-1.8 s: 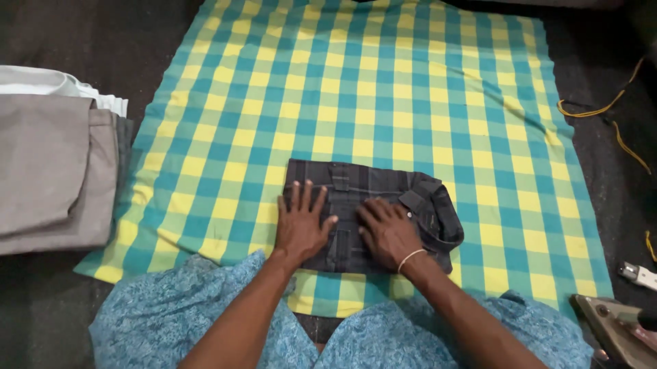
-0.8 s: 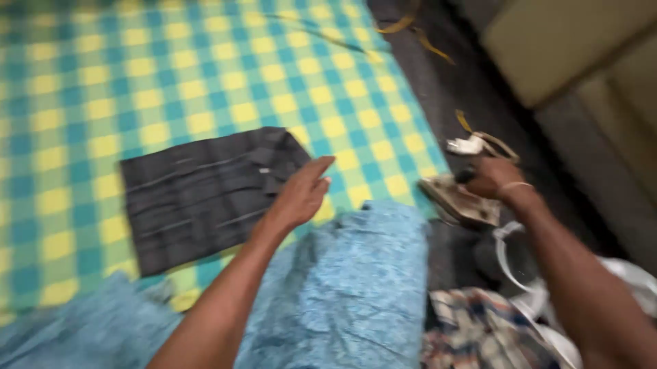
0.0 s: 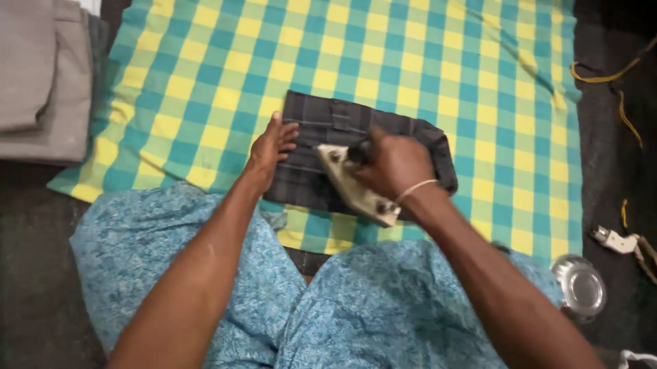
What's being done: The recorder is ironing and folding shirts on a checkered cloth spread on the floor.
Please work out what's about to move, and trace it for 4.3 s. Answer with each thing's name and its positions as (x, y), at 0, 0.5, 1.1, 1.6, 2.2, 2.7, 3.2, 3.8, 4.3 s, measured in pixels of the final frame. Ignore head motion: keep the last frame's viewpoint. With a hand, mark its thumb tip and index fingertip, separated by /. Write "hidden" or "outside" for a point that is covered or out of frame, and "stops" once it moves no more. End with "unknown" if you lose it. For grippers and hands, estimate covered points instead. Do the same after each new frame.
metal iron with black handle: (357, 181) (300, 191) (340, 199) (381, 209) (372, 182) (364, 175) (324, 149) (310, 113) (343, 135)
left hand: (276, 114)/(297, 125) (248, 109)/(264, 112) (278, 124)/(312, 130) (321, 165)/(323, 143) (324, 177)/(323, 144) (322, 173)/(321, 144) (273, 134)/(268, 130) (274, 146)/(277, 153) (301, 149)/(287, 163)
right hand: (352, 172)/(370, 137) (283, 186)/(294, 175) (317, 187)/(333, 178) (374, 200)/(391, 188) (376, 151)/(401, 132) (363, 139)/(389, 124) (316, 113)/(335, 98) (306, 67)/(321, 52) (328, 115)/(340, 94)

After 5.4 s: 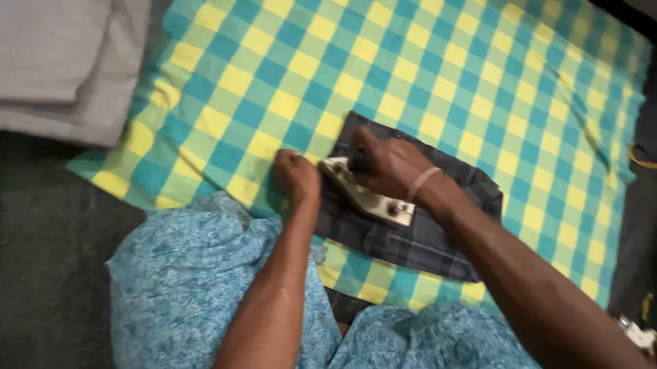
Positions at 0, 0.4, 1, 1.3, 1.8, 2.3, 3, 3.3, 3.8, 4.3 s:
dark grey checked shirt: (402, 210) (402, 210) (402, 210) (402, 210) (402, 210) (402, 210) (425, 205) (422, 202) (359, 130) outside
metal iron with black handle: (370, 189) (358, 182) (473, 166) (485, 158) (510, 162) (552, 212) (581, 249) (581, 249) hidden hidden
left hand: (294, 156)/(297, 156) (279, 152)/(272, 147) (396, 204)/(389, 169) (398, 206)/(390, 168) (396, 206)/(389, 168) (392, 199)/(386, 167) (376, 171)/(359, 146) (374, 165)/(362, 147) (271, 107)/(244, 79) outside
right hand: (355, 178)/(354, 149) (337, 159)/(343, 131) (468, 155)/(469, 130) (482, 146)/(479, 125) (512, 150)/(507, 133) (564, 200)/(563, 184) (409, 247)/(376, 260) (445, 252)/(408, 234) (426, 141)/(420, 128) outside

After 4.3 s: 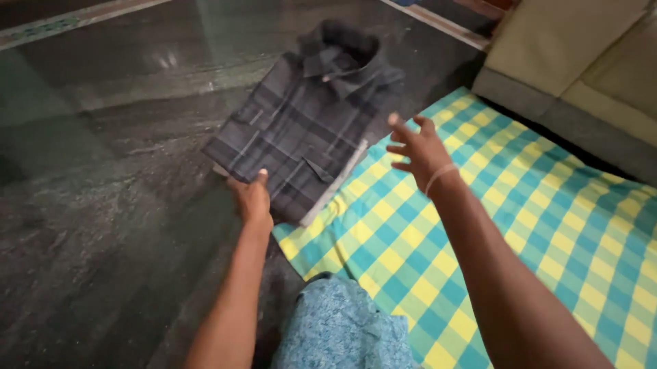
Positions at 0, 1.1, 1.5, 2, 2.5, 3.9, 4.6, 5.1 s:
left hand: (260, 169)/(229, 166) outside outside outside outside outside outside outside
right hand: (393, 116)/(410, 119) outside outside outside outside outside outside outside

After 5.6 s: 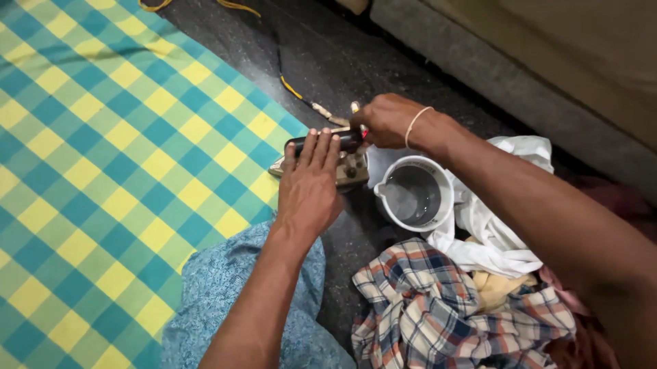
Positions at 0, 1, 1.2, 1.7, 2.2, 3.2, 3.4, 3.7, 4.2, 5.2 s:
power cord with white connector: (361, 125) (363, 108) stops
white, navy and orange plaid shirt: (436, 310) (436, 310) (455, 323) (443, 309) (365, 292) (417, 279) (441, 289) (412, 309) (430, 327) (231, 239)
left hand: (327, 185)/(332, 137) (406, 248)/(405, 195) (454, 304)/(436, 235) (408, 282)/(415, 274) outside/(330, 271) (426, 327)/(426, 300) (462, 362)/(451, 291) (435, 326)/(422, 293) (399, 353)/(404, 288) (138, 269)/(155, 261)
right hand: (365, 143)/(354, 132) (415, 225)/(410, 206) (462, 283)/(445, 252) (416, 347)/(470, 297) (364, 360)/(374, 304) (451, 364)/(441, 309) (475, 329)/(463, 294) (442, 357)/(428, 298) (544, 332)/(521, 275) unknown

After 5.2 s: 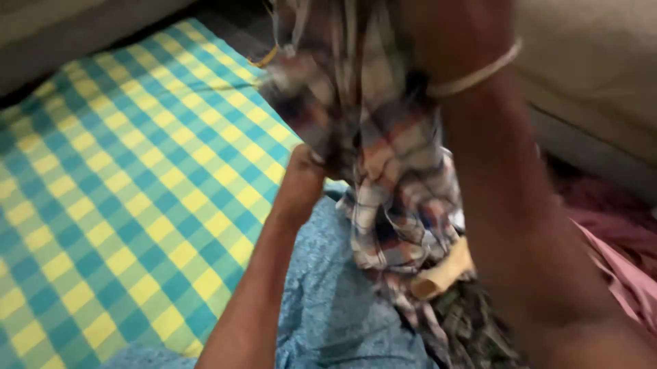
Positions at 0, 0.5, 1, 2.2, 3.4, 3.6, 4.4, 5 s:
metal iron with black handle: (390, 161) (390, 161) (390, 161) (390, 161) (390, 161) (390, 161) (330, 171) (240, 155)
white, navy and orange plaid shirt: (375, 144) (239, 165) (90, 188) (125, 189) (138, 244) (130, 247) stops

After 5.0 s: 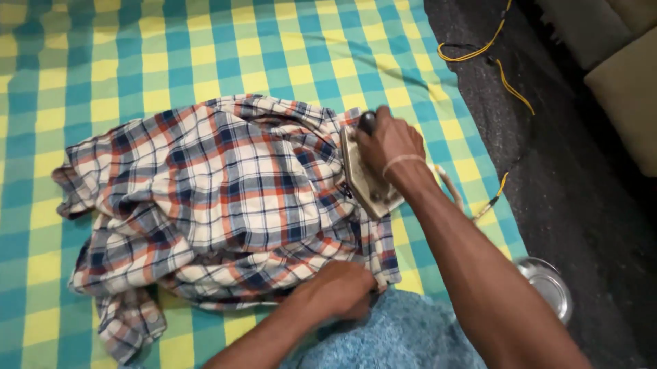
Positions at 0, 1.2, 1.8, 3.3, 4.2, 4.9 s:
metal iron with black handle: (370, 169) (367, 156) (374, 208) (371, 188) (364, 154) (355, 114)
left hand: (360, 294)/(362, 291) (351, 295)/(347, 264) (312, 277)/(308, 261) (342, 257)/(340, 226) (345, 261)/(342, 229) (345, 254)/(342, 226)
right hand: (353, 135)/(373, 128) (355, 111)/(377, 101) (362, 164)/(388, 152) (357, 158)/(368, 137) (348, 122)/(365, 106) (342, 79)/(357, 61)

